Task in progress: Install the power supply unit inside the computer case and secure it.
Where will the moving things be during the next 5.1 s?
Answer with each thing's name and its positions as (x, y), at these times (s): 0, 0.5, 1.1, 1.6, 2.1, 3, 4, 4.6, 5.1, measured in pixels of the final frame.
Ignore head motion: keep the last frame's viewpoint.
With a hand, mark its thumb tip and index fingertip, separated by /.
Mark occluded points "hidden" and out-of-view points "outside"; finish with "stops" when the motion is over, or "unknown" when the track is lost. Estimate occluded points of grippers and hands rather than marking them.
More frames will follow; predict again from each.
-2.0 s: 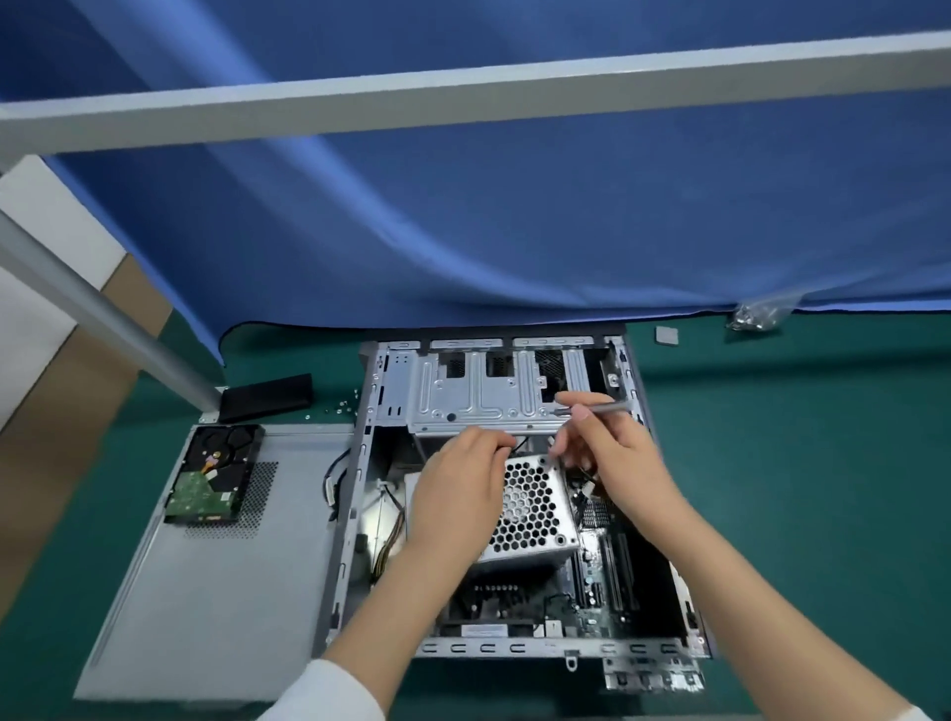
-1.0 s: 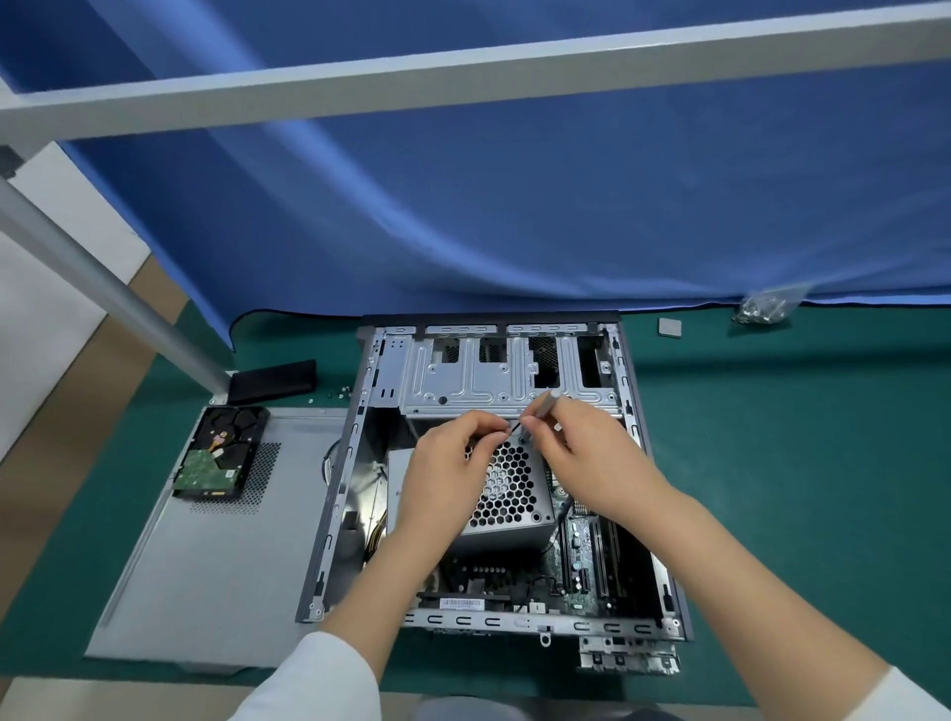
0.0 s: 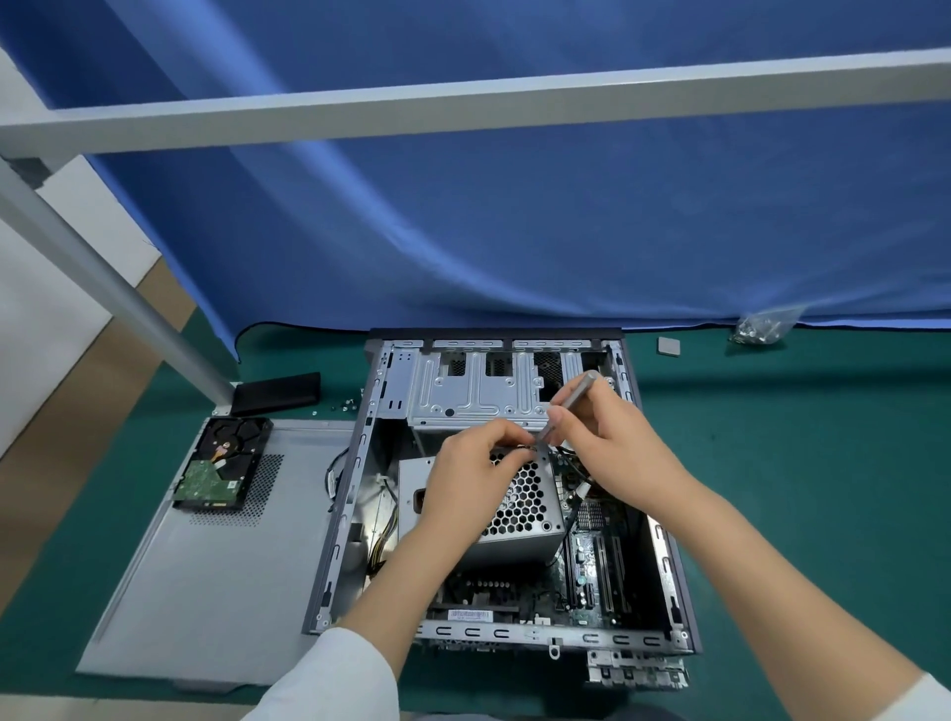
silver pen screwdriver: (565, 409) (553, 407) (534, 412) (541, 420) (540, 419) (533, 428) (534, 432) hidden hidden
right hand: (549, 407)/(550, 411) (537, 412)/(540, 414) (524, 421)/(528, 420) (539, 431)/(526, 436) (550, 414)/(525, 429) (541, 406)/(514, 418) (542, 406)/(534, 401) (539, 408)/(548, 406) (529, 413)/(534, 400)

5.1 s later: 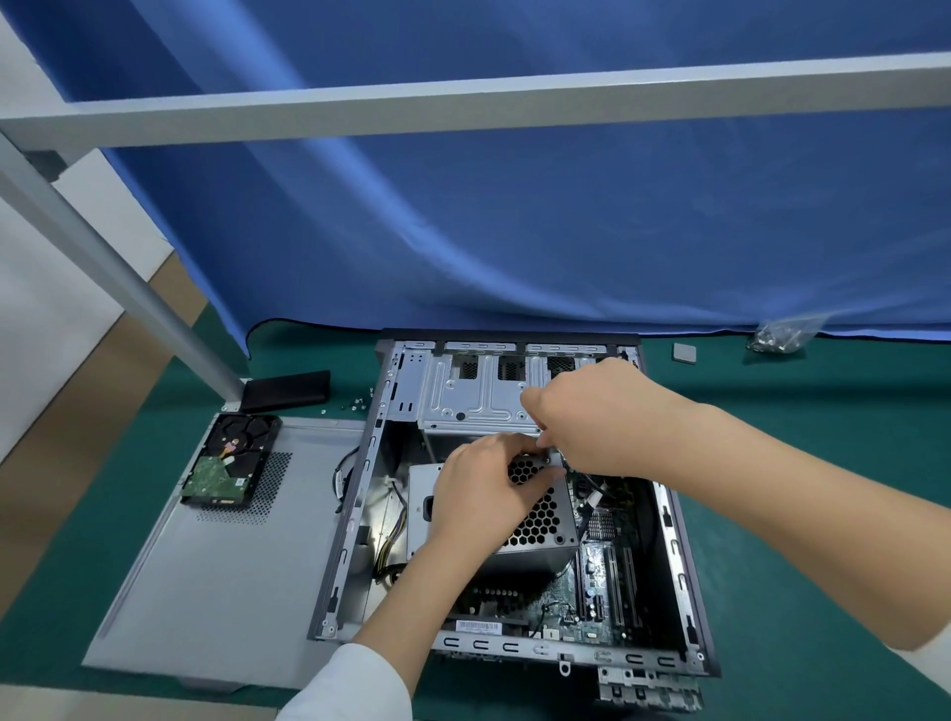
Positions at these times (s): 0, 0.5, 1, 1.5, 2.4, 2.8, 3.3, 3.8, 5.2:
silver pen screwdriver: hidden hidden hidden (531, 395) (405, 377) (404, 373) (408, 377) (431, 333) (493, 409)
small silver screw: hidden hidden hidden hidden hidden hidden hidden (377, 361) (449, 434)
left hand: (561, 461)/(545, 447) (562, 463)/(548, 452) (549, 467)/(547, 453) (538, 437)/(545, 441) (322, 399)/(330, 394) (368, 389)/(368, 388) (367, 384)/(365, 388) (376, 365)/(375, 359) (449, 436)/(453, 425)
right hand: (544, 421)/(550, 409) (538, 420)/(578, 425) (559, 432)/(572, 433) (509, 406)/(523, 395) (402, 397)/(402, 393) (401, 397)/(408, 394) (405, 400)/(412, 395) (391, 324)/(404, 357) (450, 414)/(454, 423)

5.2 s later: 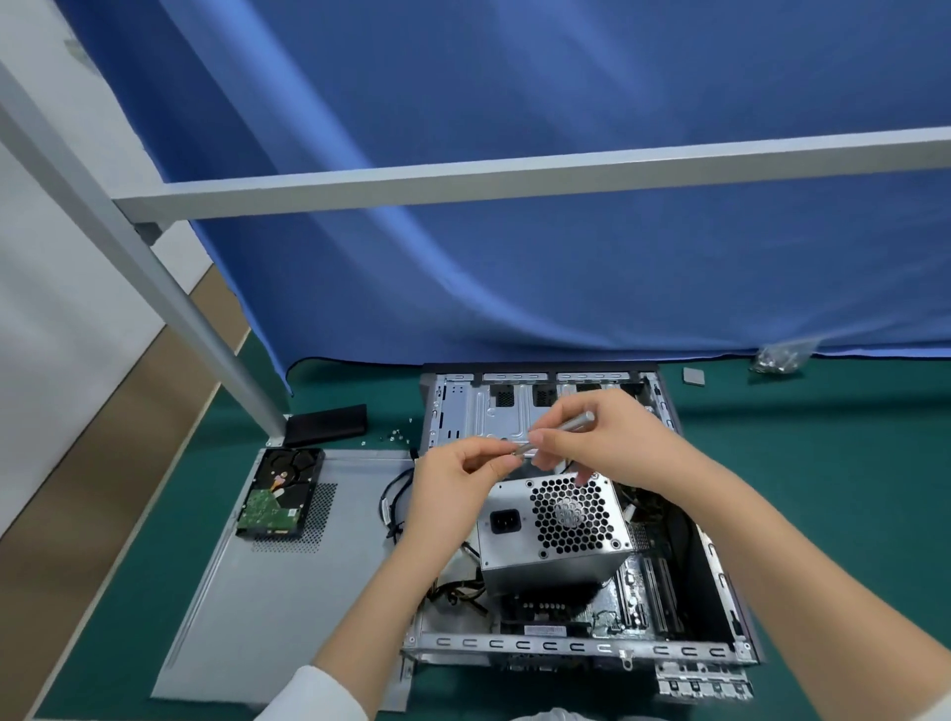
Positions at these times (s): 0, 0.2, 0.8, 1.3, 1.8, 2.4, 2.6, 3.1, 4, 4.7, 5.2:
silver pen screwdriver: (562, 430) (551, 443) (538, 452) (530, 470) hidden hidden hidden hidden hidden hidden (530, 457)
small silver screw: (519, 453) (525, 467) (531, 477) hidden hidden hidden hidden hidden hidden hidden hidden
left hand: (517, 456)/(523, 446) (523, 471)/(534, 466) (539, 476)/(536, 472) (545, 484)/(532, 467) (544, 483)/(535, 475) (543, 483)/(533, 480) (543, 484)/(534, 474) (543, 484)/(534, 474) (541, 485)/(535, 478) (541, 485)/(534, 483) (527, 471)/(532, 460)
right hand: (525, 435)/(528, 443) (529, 449)/(538, 444) (531, 464)/(527, 460) (533, 446)/(528, 440) (524, 453)/(533, 444) (511, 453)/(535, 443) (531, 450)/(531, 436) (534, 453)/(530, 440) (526, 450)/(538, 447) (523, 451)/(542, 453) (523, 432)/(533, 433)

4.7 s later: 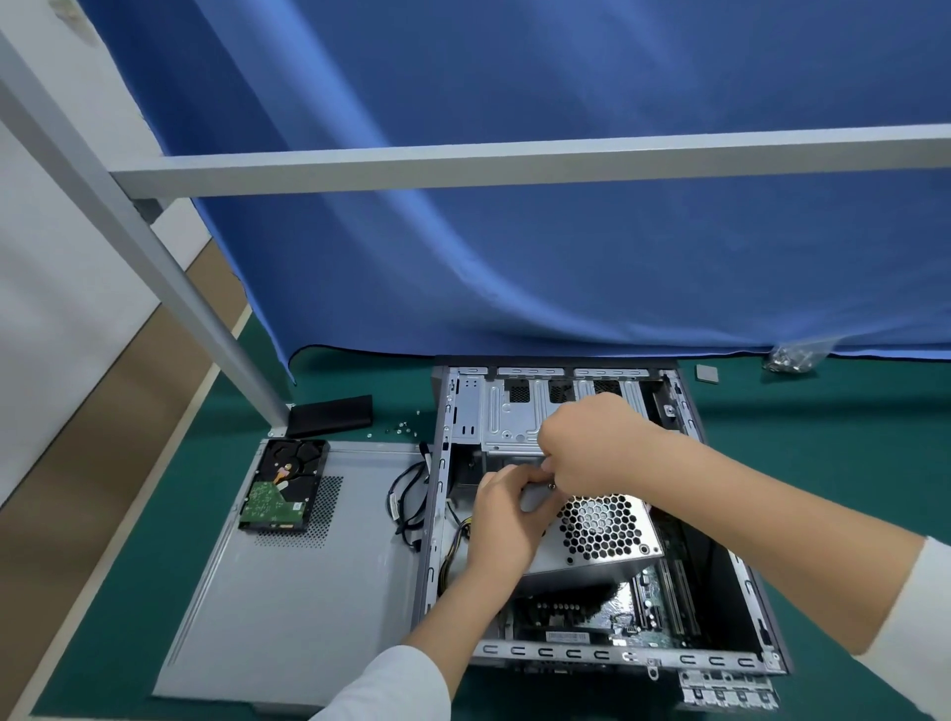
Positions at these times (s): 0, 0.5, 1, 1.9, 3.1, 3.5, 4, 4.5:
silver pen screwdriver: hidden (558, 459) (484, 391) (465, 406) (555, 422) (585, 470) (591, 524) (584, 533)
small silver screw: hidden hidden hidden hidden (497, 431) (523, 487) (565, 546) hidden
left hand: (565, 487)/(558, 484) (552, 473)/(558, 461) (470, 427)/(478, 421) (409, 411)/(417, 406) (493, 432)/(494, 429) (523, 487)/(526, 483) (556, 549)/(571, 542) (573, 551)/(569, 548)
right hand: (550, 452)/(571, 455) (551, 433)/(561, 434) (450, 394)/(464, 420) (468, 420)/(474, 411) (518, 417)/(530, 423) (540, 478)/(565, 478) (572, 531)/(568, 540) (578, 545)/(568, 542)

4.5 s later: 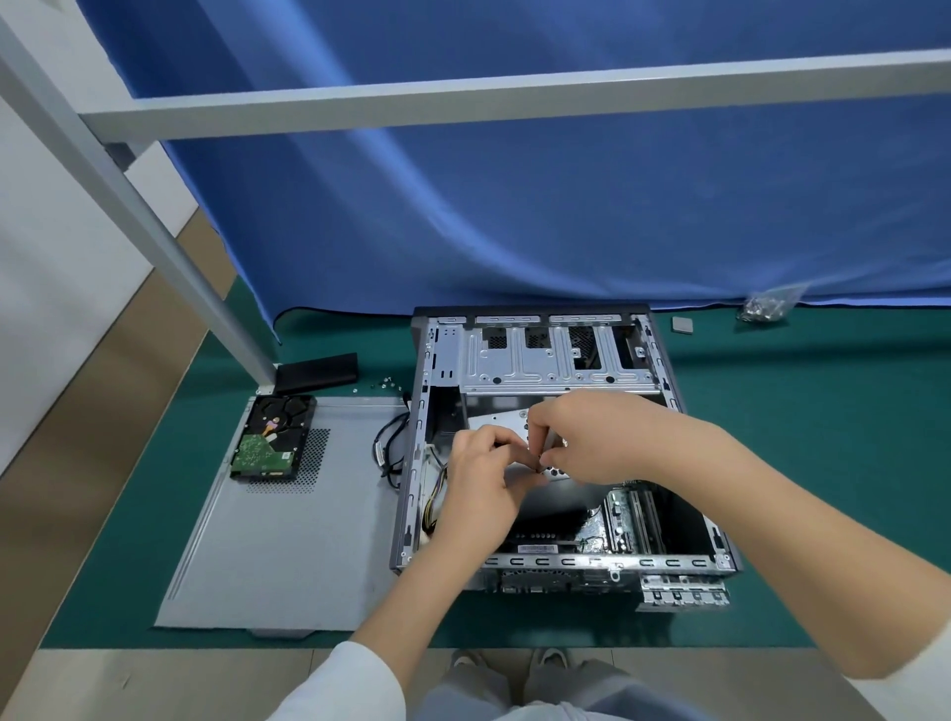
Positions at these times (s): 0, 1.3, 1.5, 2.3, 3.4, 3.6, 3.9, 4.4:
silver pen screwdriver: (547, 444) hidden hidden hidden hidden hidden (559, 440) (517, 366)
left hand: (541, 469)/(537, 467) (554, 493)/(520, 399) (557, 495)/(520, 398) (556, 492)/(515, 396) (554, 489)/(517, 398) (554, 489)/(515, 397) (557, 479)/(529, 403) (483, 409)/(503, 396)
right hand: (541, 455)/(532, 454) (530, 445)/(527, 418) (523, 440)/(541, 429) (523, 440)/(564, 434) (535, 447)/(559, 450) (530, 446)/(556, 449) (539, 434)/(554, 428) (489, 366)/(504, 374)

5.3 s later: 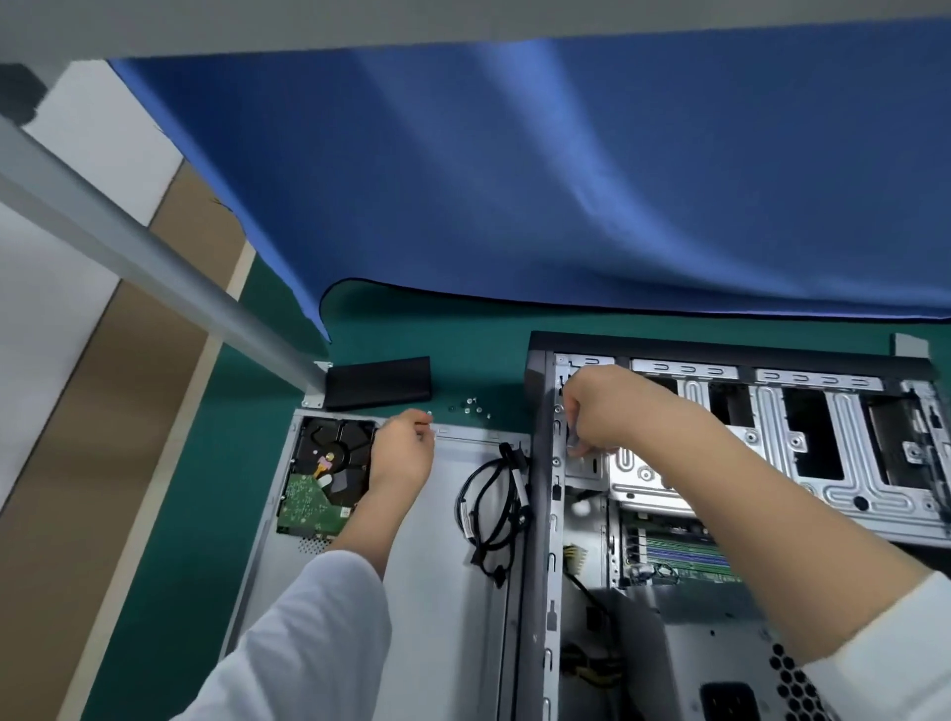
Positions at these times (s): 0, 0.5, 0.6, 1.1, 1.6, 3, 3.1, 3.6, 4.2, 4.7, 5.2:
silver pen screwdriver: (574, 437) (577, 427) (576, 427) (578, 430) (577, 432) (913, 677) outside outside outside outside outside
small silver screw: hidden hidden hidden hidden hidden (807, 633) (849, 677) outside outside outside outside
left hand: (421, 429)/(426, 417) (472, 410)/(476, 398) (482, 411)/(484, 398) (476, 410)/(478, 404) (474, 410)/(474, 404) (808, 650)/(749, 622) (853, 710)/(784, 651) outside outside outside outside
right hand: (577, 448)/(573, 429) (589, 437)/(577, 435) (590, 438)/(575, 434) (591, 433)/(575, 436) (601, 429)/(577, 435) (825, 663)/(818, 651) (867, 713)/(874, 716) outside outside outside outside

